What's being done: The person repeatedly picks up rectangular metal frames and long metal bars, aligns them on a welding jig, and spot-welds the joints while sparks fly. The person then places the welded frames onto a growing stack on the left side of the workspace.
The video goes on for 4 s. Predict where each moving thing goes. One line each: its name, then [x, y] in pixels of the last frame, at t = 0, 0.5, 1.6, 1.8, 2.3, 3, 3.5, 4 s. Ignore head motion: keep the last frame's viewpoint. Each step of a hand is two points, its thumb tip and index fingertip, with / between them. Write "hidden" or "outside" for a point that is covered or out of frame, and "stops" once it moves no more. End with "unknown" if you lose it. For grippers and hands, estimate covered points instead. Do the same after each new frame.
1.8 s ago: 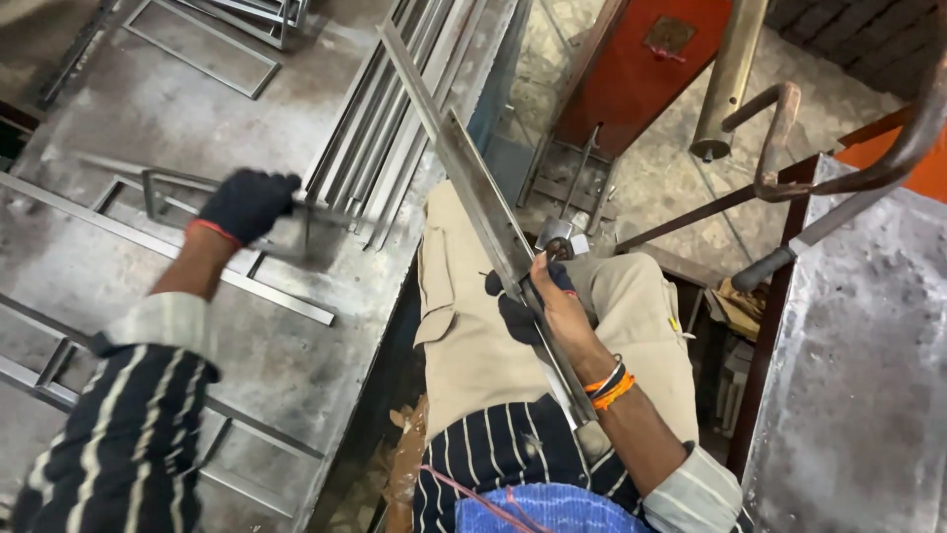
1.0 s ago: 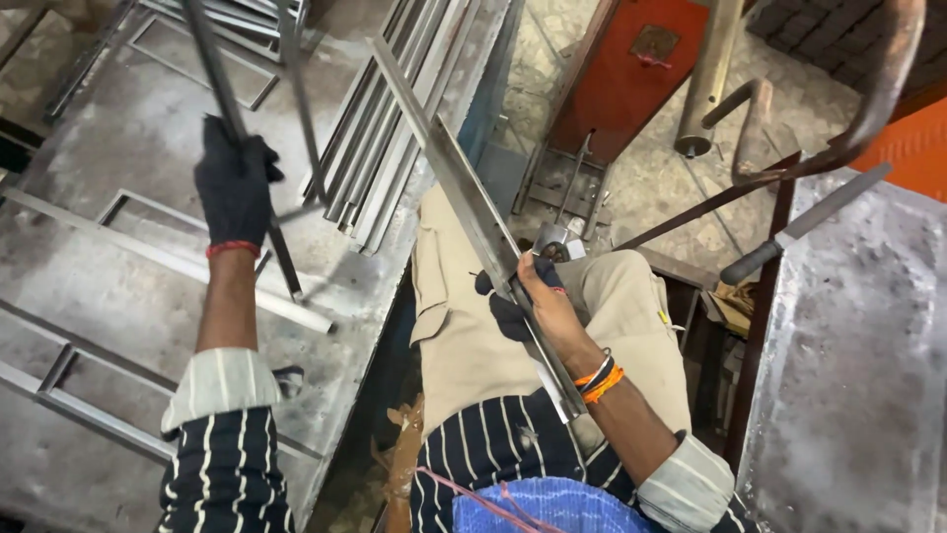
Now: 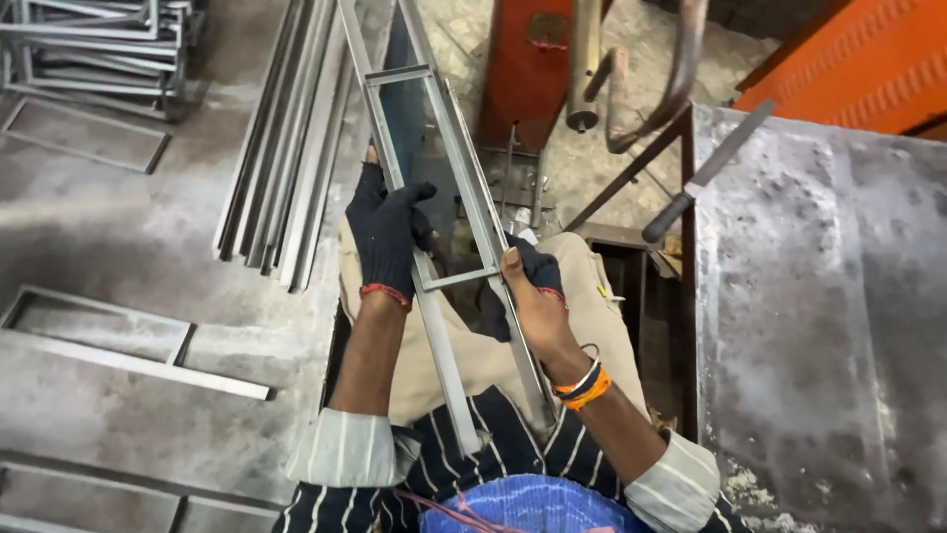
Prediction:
flat metal jig plate with rod: [476, 178] [609, 199] [663, 212] [643, 230] [654, 218] [660, 174] [690, 108] hidden
rectangular metal frame with attached rail: [429, 178] [618, 211] [703, 180] [683, 182] [694, 162] [685, 86] [696, 48] [636, 177]
long metal angle bar: [468, 185] [648, 216] [723, 203] [689, 210] [705, 189] [696, 136] [712, 93] [678, 195]
left hand: [416, 184]/[390, 148] [526, 205]/[514, 151] [592, 184]/[578, 108] [588, 198]/[572, 123] [596, 185]/[584, 132] [605, 146]/[606, 150] [619, 115]/[615, 105] [537, 226]/[542, 212]
right hand: [511, 249]/[486, 267] [625, 316]/[592, 339] [650, 316]/[605, 331] [627, 338]/[586, 332] [643, 312]/[598, 318] [656, 246]/[600, 261] [670, 208]/[644, 206] [569, 342]/[542, 335]

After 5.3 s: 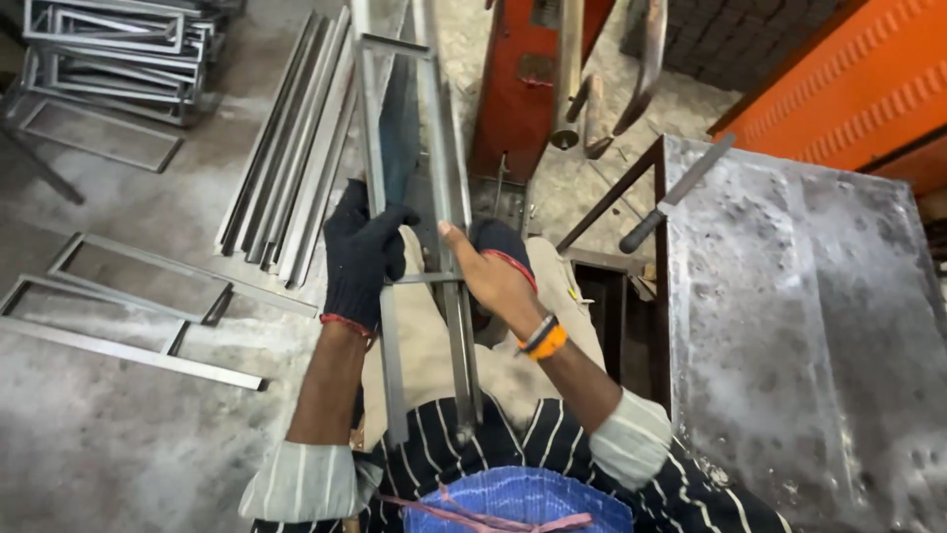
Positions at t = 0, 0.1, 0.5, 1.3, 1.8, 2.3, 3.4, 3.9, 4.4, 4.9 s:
flat metal jig plate with rod: [456, 185] [430, 197] [376, 299] [319, 285] [392, 219] [417, 241] [451, 202] [488, 99] [451, 165] [404, 186]
rectangular metal frame with attached rail: [408, 160] [373, 171] [256, 235] [56, 466] [45, 476] [45, 476] hidden hidden hidden hidden
long metal angle bar: [444, 170] [409, 175] [291, 234] [71, 437] [51, 452] [51, 452] hidden hidden hidden hidden
long metal angle bar: hidden hidden hidden hidden hidden [299, 163] [409, 100] [471, 122] [442, 189] [402, 208]
left hand: [399, 214]/[396, 193] [380, 215]/[381, 210] [301, 259]/[284, 262] [82, 488]/[25, 519] [280, 277]/[265, 270] [274, 265]/[265, 257] [429, 188]/[433, 187] [468, 265]/[477, 278] [433, 156]/[444, 151] [363, 154]/[389, 158]
right hand: [450, 234]/[453, 237] [425, 239]/[439, 251] [393, 321]/[414, 318] [344, 300]/[340, 313] [403, 252]/[386, 258] [422, 272]/[411, 273] [453, 232]/[449, 245] [484, 169]/[472, 163] [464, 229]/[455, 225] [449, 250]/[425, 256]

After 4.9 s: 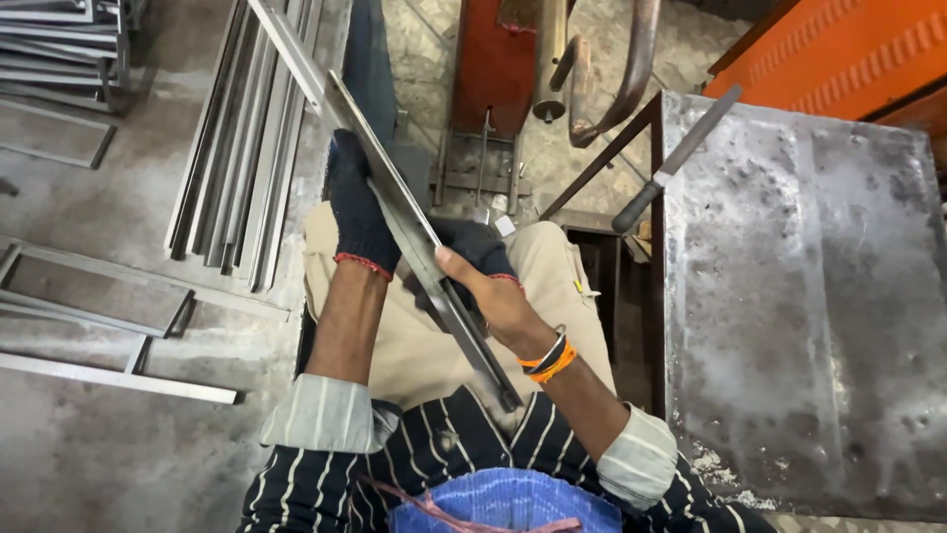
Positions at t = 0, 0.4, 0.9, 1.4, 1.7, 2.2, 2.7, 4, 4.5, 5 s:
flat metal jig plate with rod: [388, 178] [355, 200] [357, 218] [374, 212] [376, 211] [379, 211] [394, 208] [439, 174] [454, 163] [497, 174]
rectangular metal frame with attached rail: [95, 289] [95, 289] [95, 289] [105, 284] [112, 279] [45, 156] [88, 159] [397, 177] [410, 152] [449, 164]
long metal angle bar: [388, 200] [359, 221] [347, 225] [365, 219] [366, 218] [368, 215] [383, 211] [435, 177] [446, 157] [489, 165]
left hand: [340, 139]/[370, 140] [313, 155]/[354, 167] [209, 262]/[214, 263] [209, 279]/[223, 269] [202, 280]/[211, 278] outside [50, 175]/outside [372, 179]/[346, 140] [390, 171]/[363, 133] [426, 182]/[400, 131]
right hand: [442, 249]/[416, 255] [428, 251]/[391, 295] [423, 261]/[392, 306] [436, 253]/[410, 289] [438, 251]/[405, 290] [439, 250]/[409, 290] [456, 254]/[439, 272] [478, 243]/[465, 264] [479, 240]/[466, 264] [519, 251]/[503, 238]

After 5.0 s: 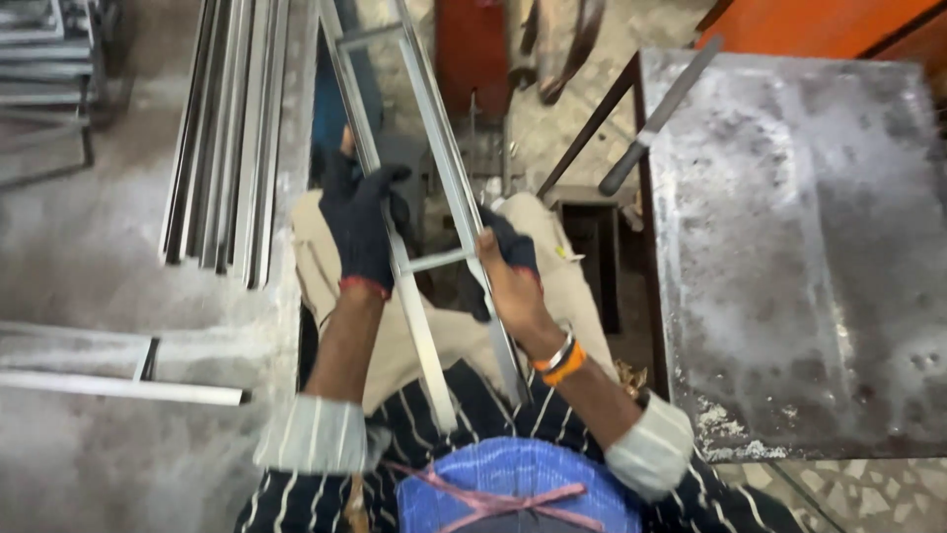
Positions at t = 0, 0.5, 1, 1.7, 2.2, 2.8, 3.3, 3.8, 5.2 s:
flat metal jig plate with rod: [456, 155] [566, 166] [565, 192] [571, 223] [583, 169] [579, 188] [594, 133] [598, 103] hidden
rectangular metal frame with attached rail: [405, 151] [514, 147] [514, 172] [520, 193] [528, 130] [532, 141] [544, 84] [548, 46] [536, 55]
long metal angle bar: [447, 148] [557, 157] [557, 179] [563, 202] [574, 148] [572, 155] [584, 107] [586, 84] [580, 79]
left hand: [385, 172]/[354, 124] [485, 167]/[453, 103] [487, 191]/[457, 130] [496, 211]/[465, 144] [500, 144]/[477, 81] [503, 153]/[483, 87] [512, 146]/[502, 101] [525, 118]/[519, 70] [508, 124]/[508, 94]
right hand: [485, 230]/[472, 220] [593, 289]/[554, 292] [578, 316]/[546, 333] [589, 350]/[542, 338] [588, 280]/[535, 279] [575, 293]/[535, 286] [589, 221]/[555, 201] [590, 191]/[537, 208] [561, 191]/[544, 180]

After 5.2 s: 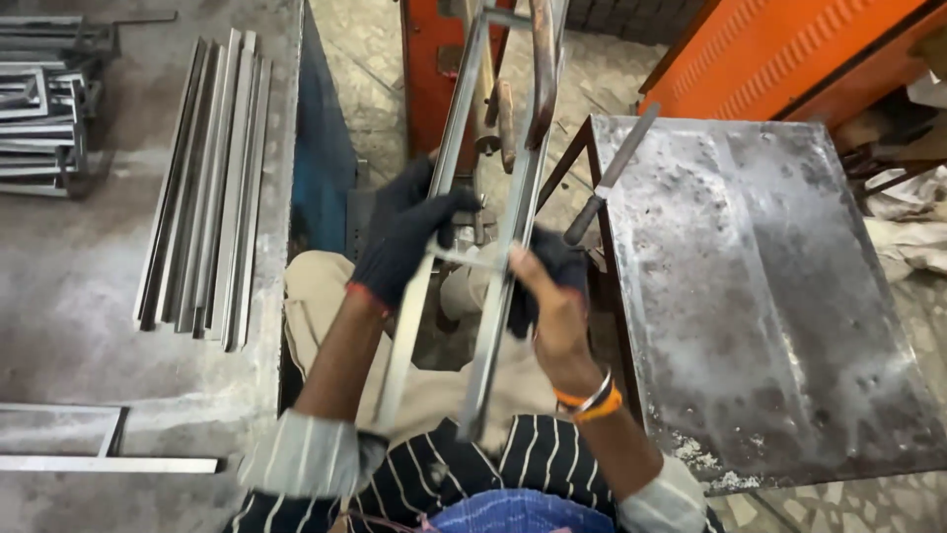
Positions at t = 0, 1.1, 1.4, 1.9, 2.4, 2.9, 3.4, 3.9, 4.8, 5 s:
flat metal jig plate with rod: hidden hidden hidden hidden [380, 192] [363, 287] [413, 265] [338, 351] [346, 339] [361, 332]
rectangular metal frame with attached rail: [485, 136] [468, 306] [476, 304] [500, 316] [361, 249] [271, 244] [231, 304] [47, 504] outside outside
long metal angle bar: [527, 155] [511, 327] [519, 325] [545, 338] [400, 261] [315, 240] [264, 292] [86, 485] outside outside
left hand: [464, 198]/[463, 170] [407, 314]/[399, 245] [408, 319]/[400, 255] [398, 314]/[396, 258] [335, 288]/[303, 234] [288, 266]/[263, 233] [257, 315]/[248, 294] [152, 481]/[123, 476] [252, 344]/[235, 333] [264, 338]/[240, 324]
right hand: [517, 255]/[502, 244] [450, 382]/[430, 373] [452, 389]/[426, 386] [441, 386]/[431, 365] [377, 268]/[401, 292] [387, 325]/[424, 342] [404, 295]/[393, 292] [346, 379]/[343, 384] [355, 370]/[353, 376] [369, 363]/[366, 369]

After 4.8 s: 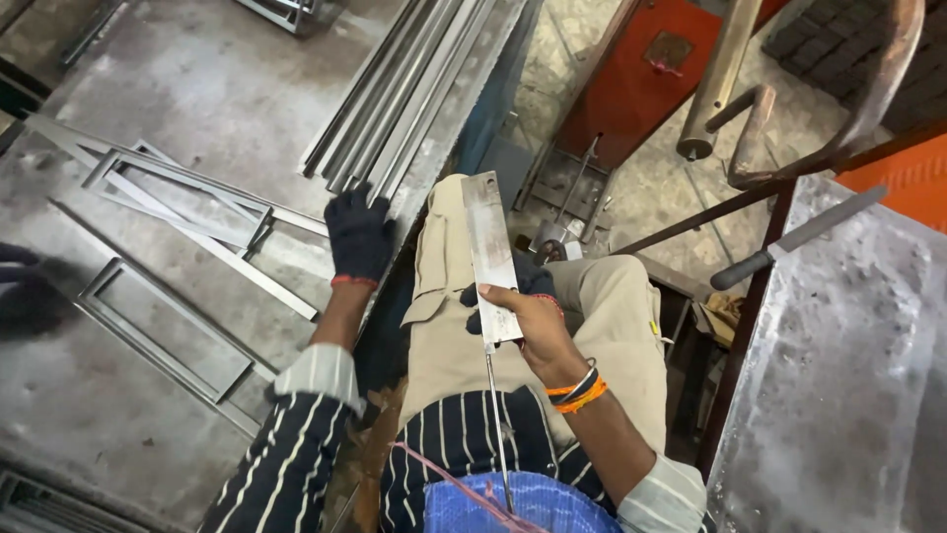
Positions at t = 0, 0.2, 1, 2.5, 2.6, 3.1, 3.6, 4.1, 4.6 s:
flat metal jig plate with rod: [491, 259] [505, 259] [513, 256] [639, 113] [590, 126] [542, 156] [485, 174] [460, 198] [470, 200]
long metal angle bar: [436, 89] [436, 89] [458, 116] [600, 156] [568, 171] [531, 185] [469, 192] [448, 202] [460, 206]
left hand: [392, 221]/[383, 204] [400, 220]/[387, 198] [437, 226]/[428, 212] [549, 204]/[551, 180] [545, 144]/[560, 131] [533, 135]/[540, 135] [442, 129]/[468, 148] [325, 190]/[315, 185] [270, 222]/[232, 205]
right hand: [487, 290]/[478, 294] [500, 291]/[490, 295] [509, 289]/[498, 282] [632, 185]/[613, 173] [589, 200]/[577, 202] [547, 247]/[542, 216] [535, 242]/[481, 272] [517, 256]/[492, 297] [519, 252]/[479, 286]

